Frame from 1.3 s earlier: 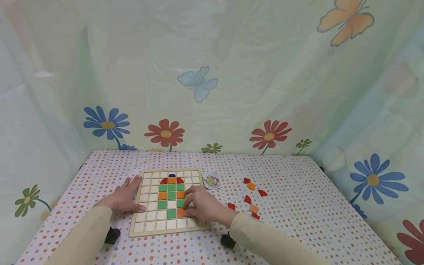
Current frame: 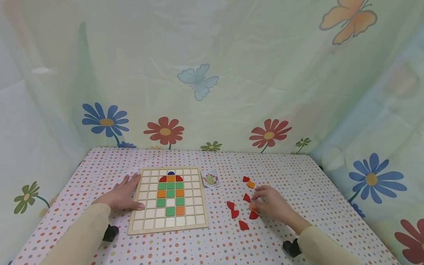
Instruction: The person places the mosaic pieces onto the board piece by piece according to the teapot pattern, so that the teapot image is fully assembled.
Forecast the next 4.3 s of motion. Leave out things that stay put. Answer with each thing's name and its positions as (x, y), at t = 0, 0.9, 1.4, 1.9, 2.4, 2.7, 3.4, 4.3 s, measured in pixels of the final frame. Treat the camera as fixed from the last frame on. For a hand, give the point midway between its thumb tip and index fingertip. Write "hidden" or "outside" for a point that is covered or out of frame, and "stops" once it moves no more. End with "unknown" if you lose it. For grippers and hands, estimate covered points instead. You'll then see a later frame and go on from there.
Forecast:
light orange square tile: (252, 207) (253, 208) (254, 208) (226, 201) (185, 204) (171, 208) (160, 212) (161, 212)
right hand: (261, 206) (264, 211) (265, 210) (238, 203) (198, 205) (184, 209) (173, 215) (172, 215)

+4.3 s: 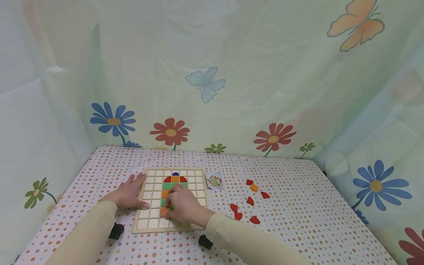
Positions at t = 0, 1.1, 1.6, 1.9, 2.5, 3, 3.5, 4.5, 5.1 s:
bright orange square tile: (254, 188) (254, 188) (254, 188) (254, 188) (255, 187) (256, 189) (244, 186) (188, 196) (177, 201)
right hand: (176, 215) (209, 195) (250, 177) (261, 182) (265, 191) (266, 191) (255, 189) (200, 198) (188, 203)

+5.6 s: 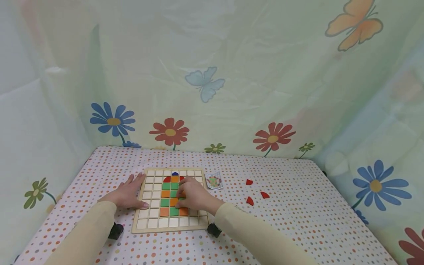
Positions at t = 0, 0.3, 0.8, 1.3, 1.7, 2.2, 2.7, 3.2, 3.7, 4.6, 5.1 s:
red quarter-circle tile: (250, 201) (250, 201) (250, 201) (250, 201) (250, 201) (250, 201) (250, 201) (249, 199) (250, 199) (242, 192) (222, 184)
right hand: (186, 204) (186, 203) (184, 204) (184, 203) (188, 199) (226, 184) (258, 187) (258, 202) (258, 203) (251, 196) (230, 188)

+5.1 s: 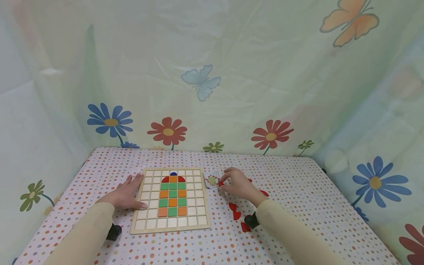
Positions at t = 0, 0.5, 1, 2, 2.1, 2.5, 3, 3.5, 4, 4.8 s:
red quarter-circle tile: (221, 183) (199, 183) (191, 184) stops
right hand: (229, 187) (208, 186) (200, 186) (201, 185) (201, 185) (202, 184) (223, 178) (254, 181) (262, 182) (254, 184)

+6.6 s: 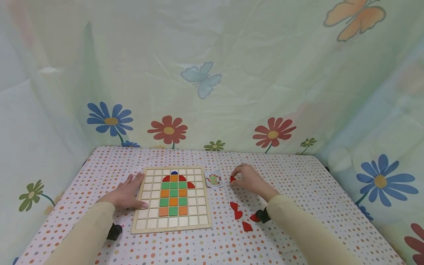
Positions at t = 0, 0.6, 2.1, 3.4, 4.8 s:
red quarter-circle tile: (233, 179) (209, 184) (200, 192) stops
right hand: (241, 181) (218, 186) (209, 192) (239, 189) (244, 208)

